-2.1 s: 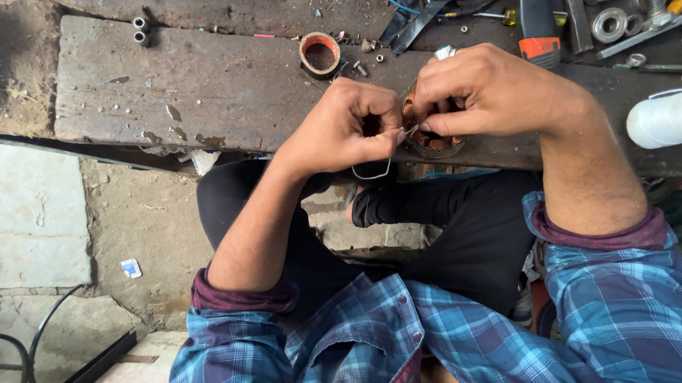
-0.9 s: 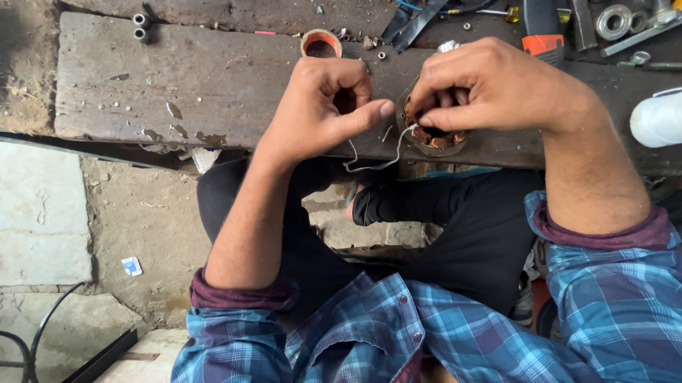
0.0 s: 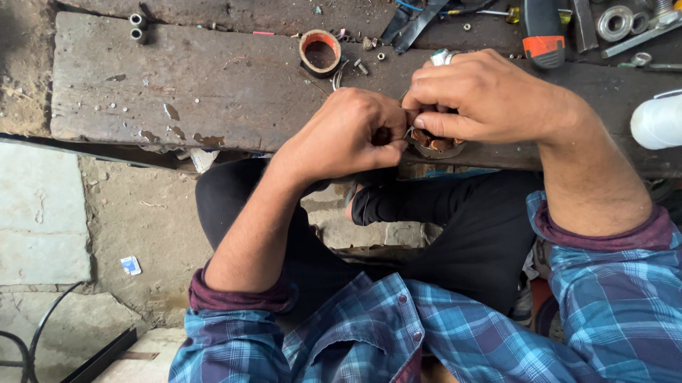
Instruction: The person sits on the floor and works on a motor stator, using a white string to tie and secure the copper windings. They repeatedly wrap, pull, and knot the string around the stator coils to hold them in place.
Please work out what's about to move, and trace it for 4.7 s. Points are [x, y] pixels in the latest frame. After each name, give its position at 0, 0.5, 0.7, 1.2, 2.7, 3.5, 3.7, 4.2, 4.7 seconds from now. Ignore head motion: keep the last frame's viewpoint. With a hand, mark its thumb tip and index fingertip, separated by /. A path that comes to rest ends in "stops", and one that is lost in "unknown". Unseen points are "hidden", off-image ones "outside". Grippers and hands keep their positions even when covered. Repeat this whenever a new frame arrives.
white string: [408, 132] [409, 133] [409, 134] [409, 129] [376, 170] [411, 158] [403, 162] [452, 184] [462, 188]
thin copper wire needle: hidden hidden hidden hidden hidden hidden [519, 240] outside [556, 194]
left hand: [399, 148]/[387, 138] [396, 149]/[384, 141] [393, 155]/[384, 144] [394, 149]/[385, 137] [406, 138]/[397, 126] [500, 334]/[501, 295] [436, 229]/[421, 190] [410, 135]/[391, 99] [415, 146]/[426, 126]
right hand: [419, 126]/[417, 113] [419, 128]/[419, 116] [421, 130]/[421, 117] [425, 121]/[417, 111] [515, 77]/[498, 61] [405, 248]/[395, 235] [457, 217]/[450, 209] [634, 203]/[591, 218] [613, 201]/[580, 215]

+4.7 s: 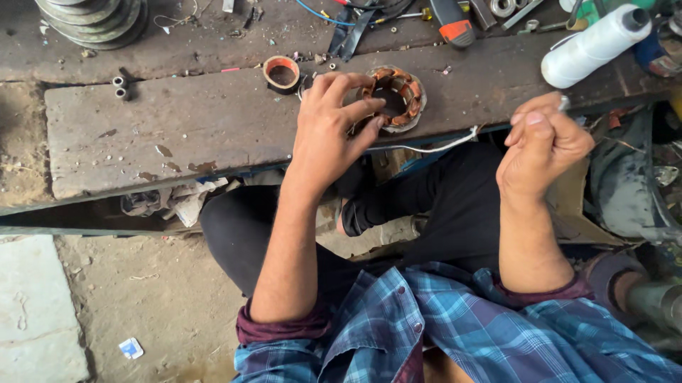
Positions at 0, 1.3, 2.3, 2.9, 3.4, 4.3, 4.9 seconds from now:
white string: [426, 150] [399, 245] [353, 197] [347, 197] [415, 194] [383, 162] [313, 149]
thin copper wire needle: [496, 128] [436, 245] hidden hidden hidden hidden hidden
left hand: [377, 121]/[380, 102] [419, 178]/[430, 159] [433, 158]/[435, 150] [425, 165]/[426, 161] [412, 150]/[409, 144] [373, 114]/[365, 111] [376, 119]/[376, 103]
right hand: [534, 115]/[520, 139] [437, 207]/[454, 216] [471, 176]/[416, 124] [425, 186]/[413, 133] [401, 185]/[410, 126] [434, 84]/[445, 64] [394, 93]/[398, 86]

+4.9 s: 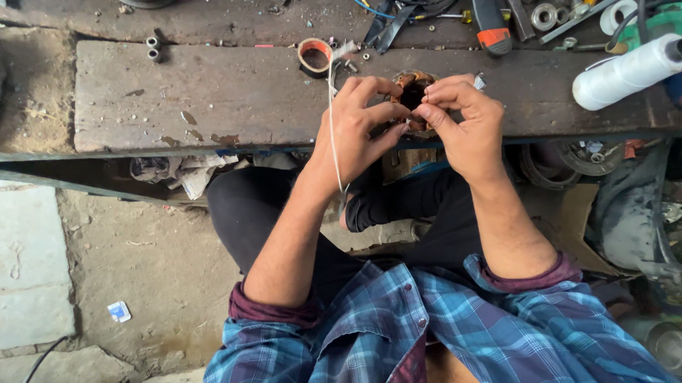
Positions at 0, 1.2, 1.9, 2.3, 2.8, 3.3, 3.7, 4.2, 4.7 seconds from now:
white string: [335, 149] [342, 156] [395, 195] [394, 166] [357, 170] [405, 160] [422, 145] [408, 135] [414, 159]
thin copper wire needle: hidden hidden [404, 161] [414, 158] [428, 154] hidden hidden hidden hidden
left hand: [402, 129]/[405, 113] [409, 153]/[411, 109] [414, 132]/[416, 118] [418, 131]/[419, 121] [412, 120]/[409, 114] [421, 149]/[410, 138] [447, 127]/[438, 111] [431, 119]/[423, 98] [430, 117]/[426, 105]
right hand: [422, 105]/[428, 100] [417, 115]/[419, 113] [415, 146]/[422, 126] [422, 146]/[430, 137] [439, 170]/[444, 167] [527, 202]/[527, 199] [535, 212]/[535, 211] [514, 217]/[528, 204] [399, 192]/[392, 181]

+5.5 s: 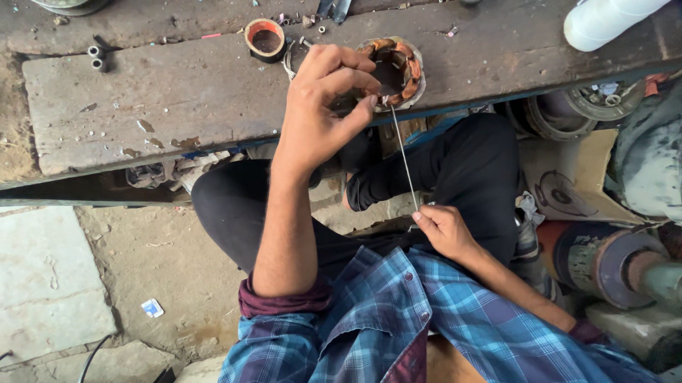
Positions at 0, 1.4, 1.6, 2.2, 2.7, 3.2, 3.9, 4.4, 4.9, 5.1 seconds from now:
white string: [405, 162] [390, 176] [391, 176] [390, 173] [392, 172] [388, 170] [398, 182] [408, 152] [404, 161] [418, 179]
left hand: [370, 103]/[371, 86] [381, 107]/[376, 95] [381, 105]/[376, 91] [367, 100]/[363, 87] [377, 102]/[376, 89] [377, 108]/[372, 87] [376, 109]/[381, 91] [380, 106]/[378, 92] [393, 100]/[388, 87] [449, 148]/[439, 123]
right hand: [415, 213]/[429, 223] [380, 251]/[396, 251] [383, 252]/[400, 252] [390, 237]/[407, 239] [387, 237]/[406, 239] [389, 232]/[411, 235] [500, 219]/[480, 238] [478, 164]/[484, 190] [461, 182]/[467, 205] [476, 175]/[470, 199]

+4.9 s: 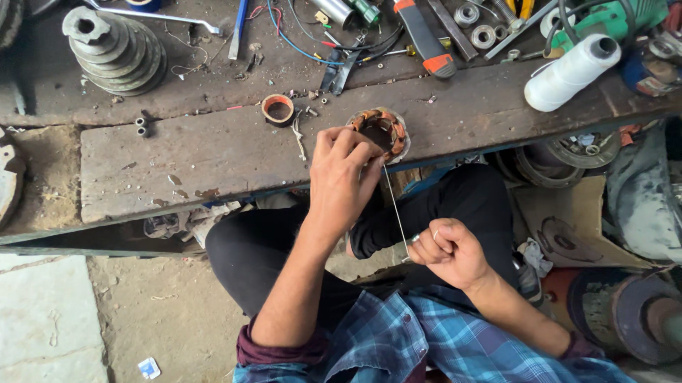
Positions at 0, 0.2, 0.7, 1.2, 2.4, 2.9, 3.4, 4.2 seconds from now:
white string: [396, 211] [409, 226] [442, 209] [385, 182] [322, 121] [301, 140] [322, 168] [346, 87]
left hand: [381, 161]/[376, 151] [427, 198]/[417, 178] [442, 217]/[437, 206] [445, 237]/[438, 211] [267, 144]/[249, 115] [288, 137]/[257, 102] [310, 143]/[280, 104] [337, 153]/[303, 108]
right hand: [445, 228]/[454, 249] [457, 222]/[455, 244] [502, 214]/[485, 227] [448, 225]/[452, 236] [535, 110]/[539, 104] [417, 134]/[418, 121] [392, 111]/[401, 113] [416, 108]/[422, 115]

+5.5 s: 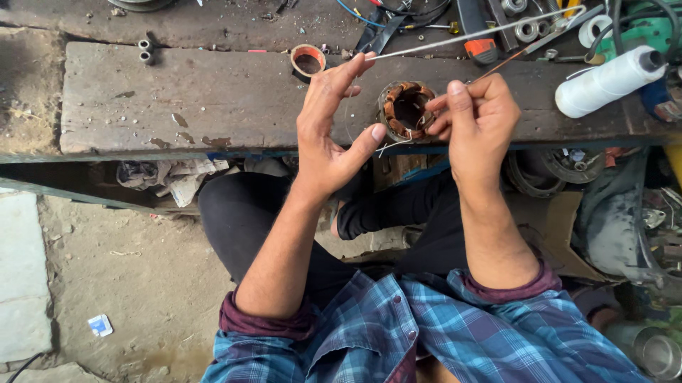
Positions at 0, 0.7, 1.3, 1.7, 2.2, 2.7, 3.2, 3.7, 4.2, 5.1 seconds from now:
white string: [416, 49] [399, 84] [379, 76] [381, 70] [442, 115] [453, 115] [484, 133] [503, 137] [400, 173] [410, 168]
thin copper wire needle: [509, 60] [459, 74] [390, 73] [400, 78] hidden hidden hidden hidden hidden hidden
left hand: [385, 127]/[359, 62] [388, 131]/[361, 62] [388, 137]/[367, 66] [387, 140]/[369, 72] [465, 141]/[474, 68] [458, 147]/[461, 56] [419, 133]/[422, 77] [497, 141]/[509, 87] [429, 99]/[430, 63] [407, 147]/[392, 123]
right hand: [456, 83]/[459, 97] [429, 89]/[441, 100] [407, 123]/[411, 106] [418, 157]/[427, 139] [420, 159]/[431, 155] [466, 187]/[468, 186] [489, 211]/[492, 210] [487, 215]/[488, 212] [511, 225]/[514, 228] [403, 197]/[404, 183]

